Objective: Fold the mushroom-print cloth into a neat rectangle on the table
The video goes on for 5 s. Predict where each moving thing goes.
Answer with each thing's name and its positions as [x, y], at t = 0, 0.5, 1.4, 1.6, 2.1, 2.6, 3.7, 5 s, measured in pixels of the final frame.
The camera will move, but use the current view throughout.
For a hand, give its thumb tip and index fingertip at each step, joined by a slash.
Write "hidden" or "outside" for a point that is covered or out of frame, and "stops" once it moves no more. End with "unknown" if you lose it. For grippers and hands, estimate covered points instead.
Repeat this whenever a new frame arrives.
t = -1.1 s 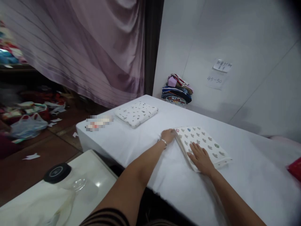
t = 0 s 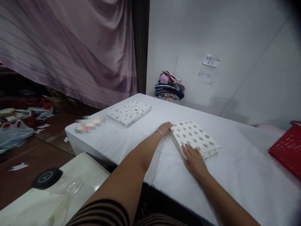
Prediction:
folded mushroom-print cloth: [194, 140] [192, 138] [187, 138] stops
left hand: [169, 129]/[174, 126] [184, 142]/[189, 138] [170, 148]/[175, 142] [179, 148]/[181, 145] [179, 146]/[181, 146] [181, 149]/[182, 148] stops
right hand: [189, 159]/[182, 147] [195, 160]/[192, 148] [210, 154]/[207, 150] [199, 155]/[197, 151] [200, 154]/[196, 150] [198, 157]/[195, 153] [195, 157]/[194, 153] [197, 156]/[195, 153]

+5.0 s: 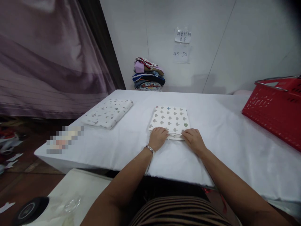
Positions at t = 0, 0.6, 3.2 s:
folded mushroom-print cloth: [169, 122] [169, 122] [181, 127]
left hand: [169, 134]/[168, 134] [169, 138]/[168, 134] [165, 122]/[163, 125]
right hand: [183, 136]/[181, 134] [182, 140]/[180, 135] [187, 120]/[189, 115]

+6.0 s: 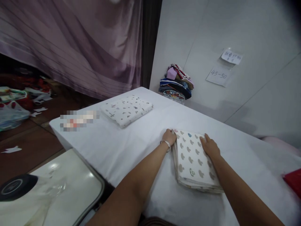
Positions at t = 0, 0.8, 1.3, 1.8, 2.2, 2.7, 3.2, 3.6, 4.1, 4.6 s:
folded mushroom-print cloth: [196, 159] [200, 160] [196, 160] [196, 163] [199, 164] [200, 167] [194, 160] [179, 148] [182, 150] [185, 154]
left hand: [177, 133]/[172, 132] [180, 150]/[174, 144] [184, 167]/[176, 152] [183, 173]/[174, 157] [178, 168]/[173, 156] [183, 165]/[185, 160] [178, 137]/[172, 131] [175, 124]/[172, 117] [173, 144]/[174, 137] [173, 163]/[175, 161]
right hand: [202, 137]/[205, 133] [183, 174]/[181, 156] [209, 160]/[212, 154] unknown

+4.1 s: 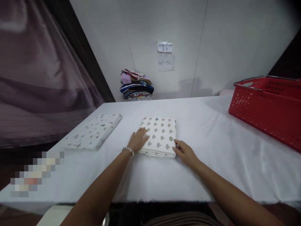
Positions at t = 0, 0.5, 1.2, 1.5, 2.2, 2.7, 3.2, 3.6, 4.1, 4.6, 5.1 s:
left hand: [148, 136]/[148, 130] [151, 150]/[153, 148] [150, 150]/[152, 150] [149, 150]/[151, 151] [151, 152]/[152, 152] [149, 151]/[151, 151] [149, 150]/[150, 152] [150, 150]/[151, 150] stops
right hand: [175, 147]/[173, 140] [169, 152]/[166, 152] [165, 151]/[161, 149] [168, 152]/[162, 152] [164, 154]/[161, 152] [163, 153]/[161, 150] [164, 153]/[161, 152] [165, 152]/[161, 150] [163, 155]/[160, 152] stops

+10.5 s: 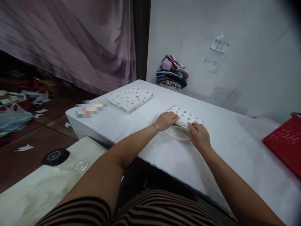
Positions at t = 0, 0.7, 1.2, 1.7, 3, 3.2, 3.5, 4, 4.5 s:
left hand: [173, 123]/[178, 121] [170, 132]/[174, 130] [170, 131]/[173, 130] [170, 130]/[174, 129] [160, 128]/[164, 126] [156, 127]/[162, 123] [161, 127]/[166, 124] [154, 124]/[158, 121] [157, 125]/[160, 125]
right hand: [189, 133]/[185, 127] [182, 135]/[180, 130] [184, 118]/[186, 113] [184, 126]/[183, 121] [191, 147]/[184, 139] stops

